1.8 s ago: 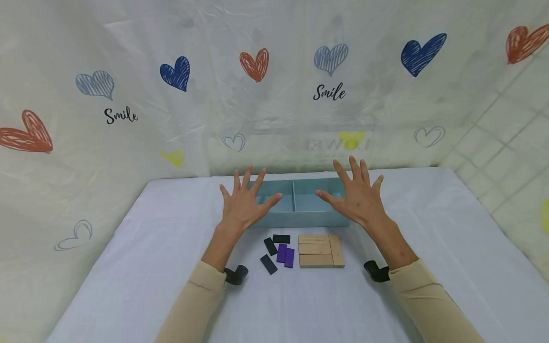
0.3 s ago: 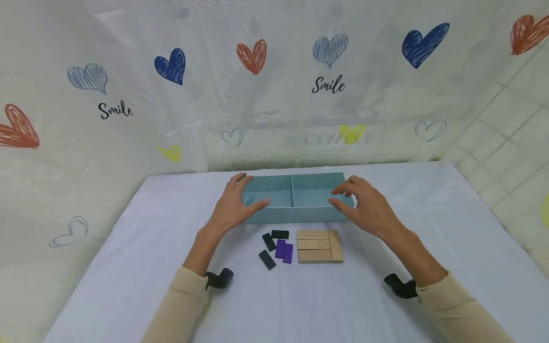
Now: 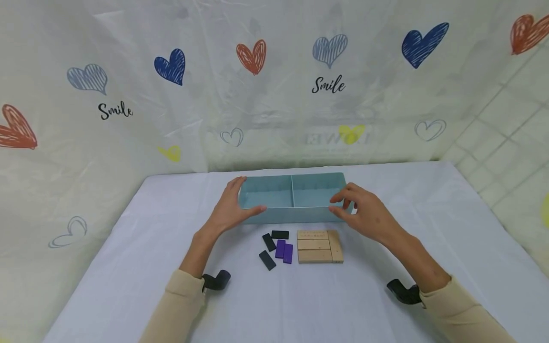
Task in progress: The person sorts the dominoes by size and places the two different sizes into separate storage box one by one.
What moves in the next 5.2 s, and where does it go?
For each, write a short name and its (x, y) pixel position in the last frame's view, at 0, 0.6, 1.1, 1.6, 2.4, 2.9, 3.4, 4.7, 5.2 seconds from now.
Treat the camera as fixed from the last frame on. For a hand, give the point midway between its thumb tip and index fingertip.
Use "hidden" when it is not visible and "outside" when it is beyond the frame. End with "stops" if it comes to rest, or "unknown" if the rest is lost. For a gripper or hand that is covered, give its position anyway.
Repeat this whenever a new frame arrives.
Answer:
light wooden block: (335, 246) (335, 246) (335, 246) (335, 246) (337, 249) (336, 247) (334, 238) (331, 206) (332, 197)
right hand: (339, 209) (339, 219) (339, 232) (340, 243) (341, 254) (343, 250) (340, 241) (336, 209) (338, 200)

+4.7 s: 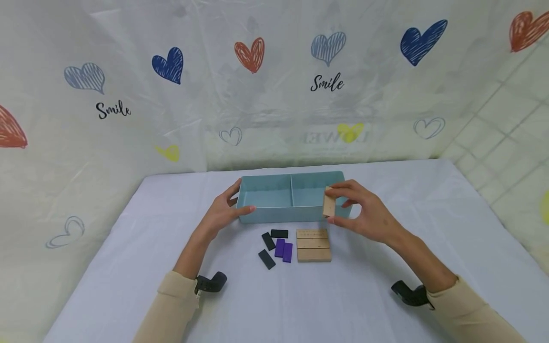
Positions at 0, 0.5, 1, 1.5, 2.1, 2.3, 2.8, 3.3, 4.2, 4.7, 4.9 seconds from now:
light wooden block: (329, 205) (331, 195) (332, 191) (333, 189) (329, 197) (319, 198) stops
right hand: (335, 208) (336, 198) (338, 194) (338, 192) (337, 190) (339, 190) (337, 194) (337, 200) (338, 213) (335, 220) (334, 222)

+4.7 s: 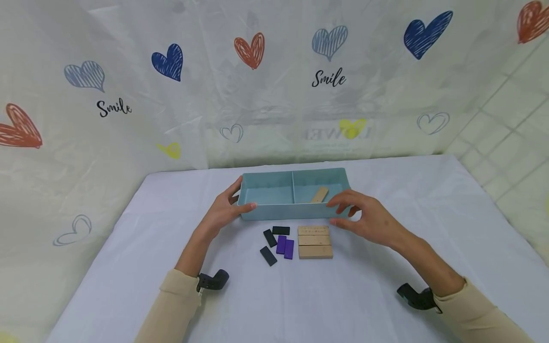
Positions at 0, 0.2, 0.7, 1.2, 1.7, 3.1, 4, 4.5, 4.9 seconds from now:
light wooden block: (313, 231) (313, 231) (313, 231) (313, 231) (313, 231) (314, 232) (313, 224) (316, 211) (318, 203)
right hand: (337, 217) (336, 219) (334, 229) (332, 235) (330, 236) (330, 235) (330, 225) (330, 214) (333, 205)

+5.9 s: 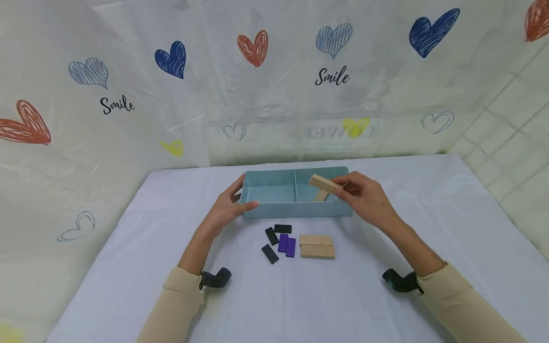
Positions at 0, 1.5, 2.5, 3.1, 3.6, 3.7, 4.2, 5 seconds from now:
light wooden block: (326, 185) (303, 194) stops
right hand: (341, 188) (343, 186) (334, 201) (331, 210) (329, 219) (328, 220) (328, 232) (327, 244)

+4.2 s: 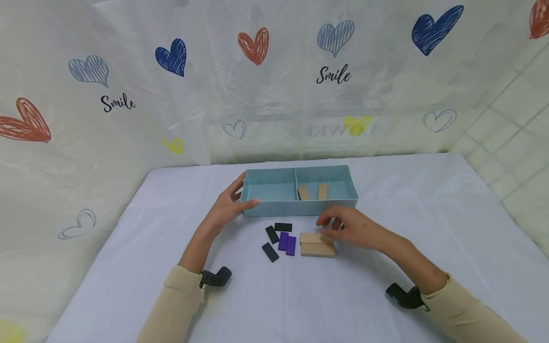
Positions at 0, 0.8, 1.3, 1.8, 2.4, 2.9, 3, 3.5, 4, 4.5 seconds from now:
light wooden block: (317, 238) (315, 239) (316, 238) (316, 238) (316, 235) (313, 223) (313, 220) (317, 210) (321, 197) (325, 187)
right hand: (329, 231) (327, 244) (328, 242) (327, 240) (328, 235) (326, 225) (326, 223) (329, 213) (334, 200) (337, 190)

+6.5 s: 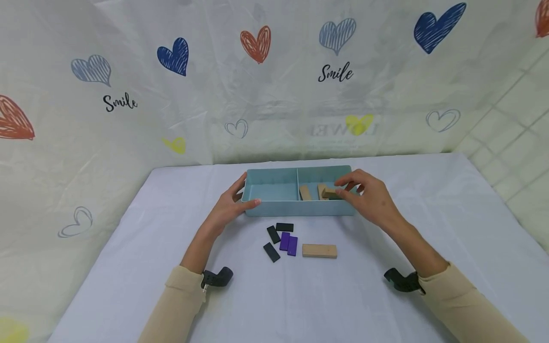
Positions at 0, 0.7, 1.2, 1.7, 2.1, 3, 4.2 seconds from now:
right hand: (344, 189) (337, 203) (334, 213) (332, 222) (331, 229) (329, 245) (327, 250)

